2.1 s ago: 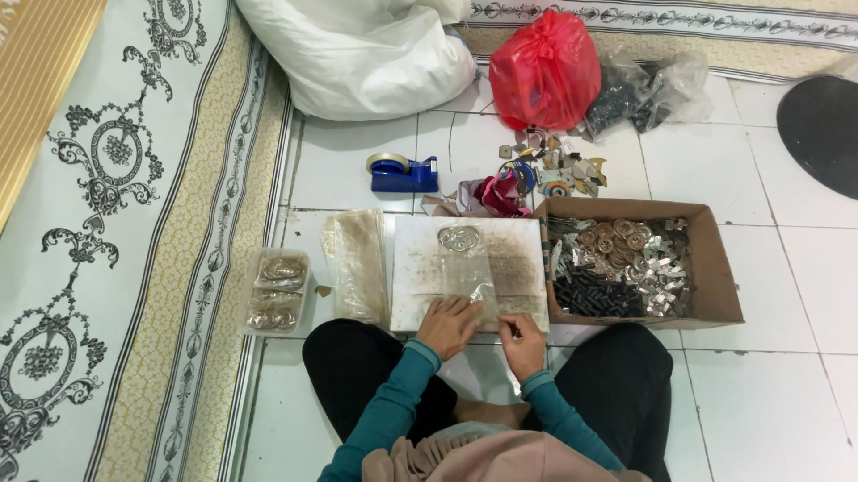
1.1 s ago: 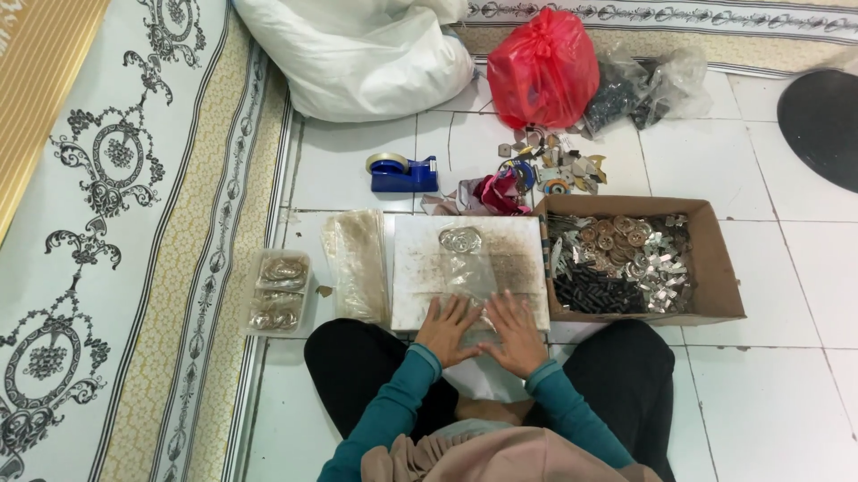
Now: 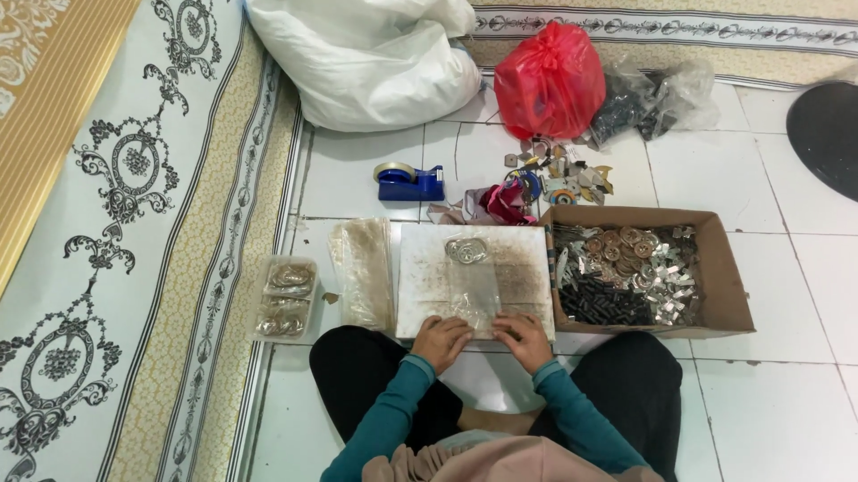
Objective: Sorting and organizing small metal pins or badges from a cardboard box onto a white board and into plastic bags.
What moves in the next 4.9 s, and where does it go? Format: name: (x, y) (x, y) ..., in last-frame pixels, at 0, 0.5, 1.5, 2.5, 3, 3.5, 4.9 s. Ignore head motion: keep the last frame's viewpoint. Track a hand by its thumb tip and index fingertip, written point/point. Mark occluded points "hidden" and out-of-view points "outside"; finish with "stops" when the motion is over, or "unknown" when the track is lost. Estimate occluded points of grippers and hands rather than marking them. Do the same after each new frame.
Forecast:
clear plastic bag with round badges: (471, 285) (473, 285) (474, 290) (471, 279) (469, 280) (469, 273) (468, 267)
left hand: (472, 337)/(473, 330) (448, 318)/(466, 300) (457, 350)/(462, 337) (450, 293)/(447, 298) (451, 291)/(446, 296) (486, 317)/(474, 288) (484, 321)/(476, 287)
right hand: (495, 329)/(492, 320) (531, 300)/(501, 290) (501, 349)/(489, 336) (487, 282)/(494, 289) (486, 276)/(498, 290) (484, 278)/(498, 292) (464, 308)/(470, 278)

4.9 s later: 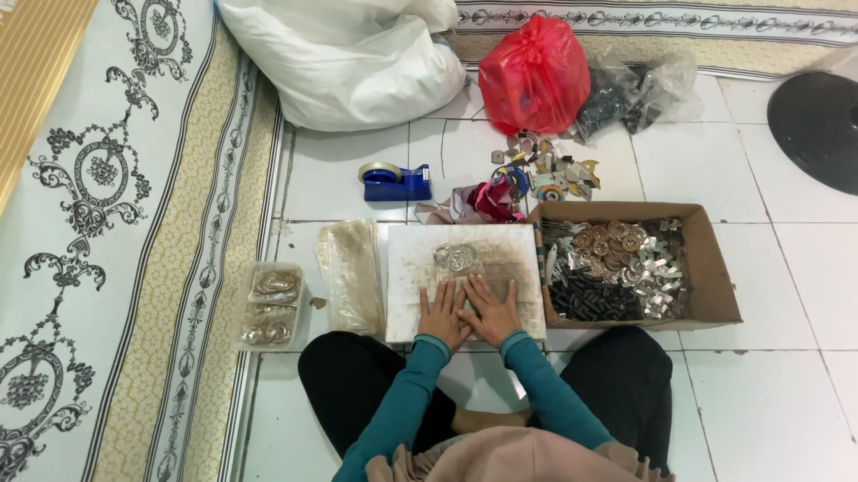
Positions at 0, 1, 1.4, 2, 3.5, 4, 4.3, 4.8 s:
clear plastic bag with round badges: (459, 268) (458, 269) (458, 271) (457, 273) (459, 288) stops
left hand: (476, 323)/(467, 288) (451, 296)/(450, 286) (445, 288)/(442, 283) (442, 294)/(448, 283) (443, 303)/(445, 300) (431, 289)/(432, 283) (469, 313)/(464, 288) (473, 320)/(466, 290)
right hand: (456, 310)/(461, 279) (474, 289)/(472, 282) (476, 276)/(479, 285) (471, 279)/(485, 286) (484, 292)/(482, 292) (475, 272)/(479, 276) (472, 272)/(477, 276) (470, 276)/(481, 268)

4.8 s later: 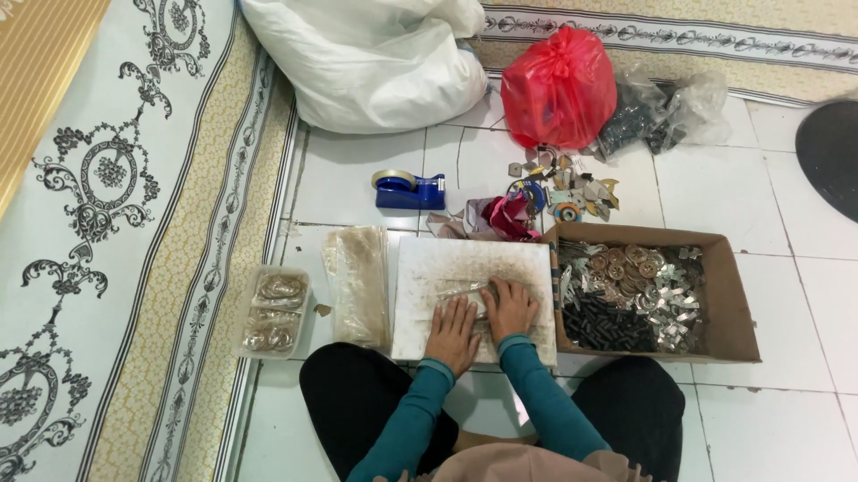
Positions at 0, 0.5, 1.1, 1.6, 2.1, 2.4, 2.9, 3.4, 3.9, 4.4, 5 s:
strip of clear tape: hidden hidden hidden hidden hidden (440, 176) (451, 183) (449, 195) (464, 189) (481, 268) (472, 289)
right hand: (481, 289)/(492, 281) (480, 232)/(479, 227) (441, 178)/(437, 178) (442, 183)/(439, 184) (429, 174)/(438, 179) (440, 167)/(446, 174) (454, 181)/(458, 186) (450, 192)/(455, 196) (464, 180)/(461, 181) (483, 267)/(481, 259) (475, 291)/(475, 285)

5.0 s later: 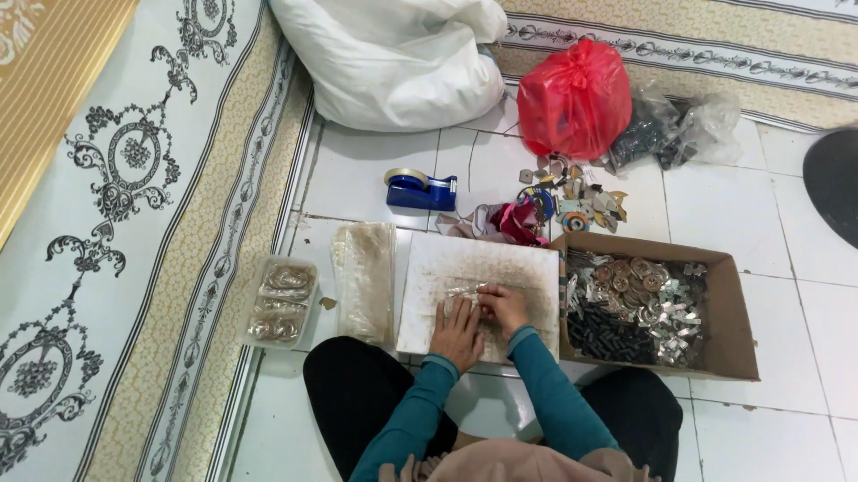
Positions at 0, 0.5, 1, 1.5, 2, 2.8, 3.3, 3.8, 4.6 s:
clear plastic bag with round badges: (468, 297) (461, 298) (465, 297) (463, 303) (471, 298) (478, 293) (465, 319) (393, 322) (288, 307)
left hand: (482, 334)/(481, 307) (468, 332)/(472, 307) (469, 334)/(470, 307) (468, 335)/(471, 311) (470, 336)/(473, 313) (475, 301)/(474, 292) (469, 310)/(461, 302) (386, 313)/(376, 302) (267, 302)/(266, 285)
right hand: (478, 297)/(477, 291) (475, 296)/(475, 291) (475, 298)/(489, 281) (471, 288)/(495, 277) (495, 279)/(504, 276) (488, 294)/(486, 279) (472, 302)/(468, 281) (410, 311)/(404, 296) (311, 304)/(305, 298)

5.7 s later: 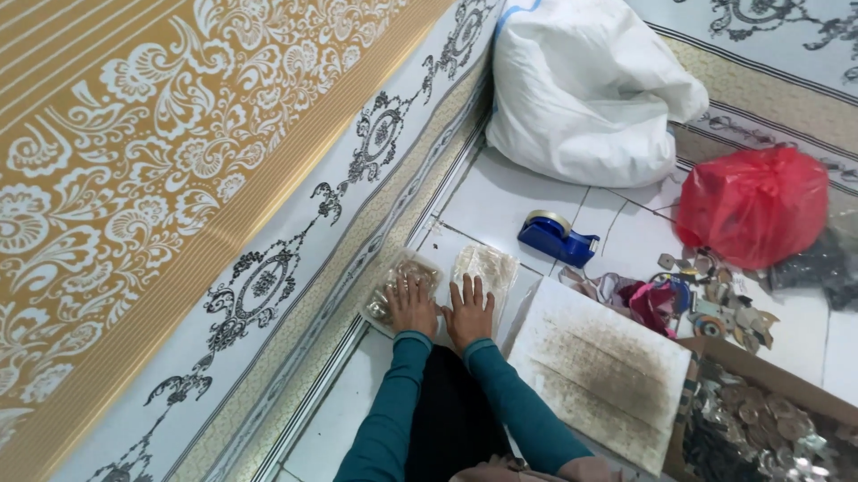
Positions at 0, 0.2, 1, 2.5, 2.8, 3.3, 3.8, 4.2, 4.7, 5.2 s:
round gold metal badge: hidden hidden hidden hidden (768, 413) (650, 357) (610, 339) stops
left hand: (432, 296)/(421, 281) (455, 301)/(443, 284) (611, 370)/(608, 353) (743, 434)/(759, 417) (764, 411)/(764, 402) (643, 356)/(638, 350) (600, 340)/(598, 333) (713, 376)/(726, 375) (734, 415)/(741, 408) (752, 414)/(753, 412)
right hand: (442, 305)/(451, 283) (463, 311)/(474, 287) (625, 375)/(628, 364) (758, 426)/(764, 424) (770, 413)/(770, 413) (659, 354)/(659, 348) (615, 342)/(618, 329) (736, 377)/(737, 371) (741, 434)/(755, 423) (770, 422)/(774, 418)

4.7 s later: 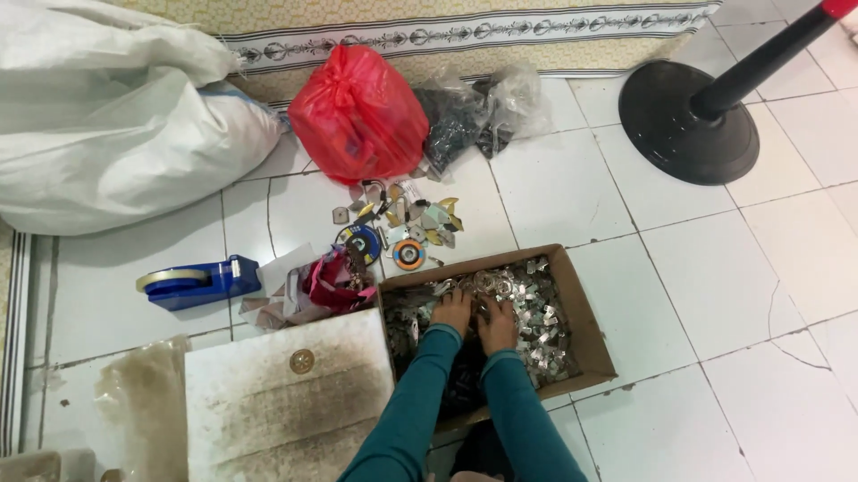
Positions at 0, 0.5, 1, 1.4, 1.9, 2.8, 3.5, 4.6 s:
round gold metal badge: hidden (469, 309) (324, 369) (295, 377) stops
round gold metal badge: hidden hidden hidden hidden hidden (470, 302) (454, 325) (447, 337)
left hand: (462, 309)/(463, 299) (463, 304)/(466, 301) (324, 372)/(316, 357) (295, 377)/(289, 365) (406, 323)/(409, 312) (465, 300)/(464, 297) (446, 320)/(447, 311) (445, 327)/(443, 322)
right hand: (479, 316)/(483, 299) (470, 307)/(473, 299) (330, 368)/(332, 351) (302, 375)/(304, 363) (426, 310)/(428, 305) (471, 300)/(477, 295) (456, 326)/(461, 319) (458, 329)/(479, 301)

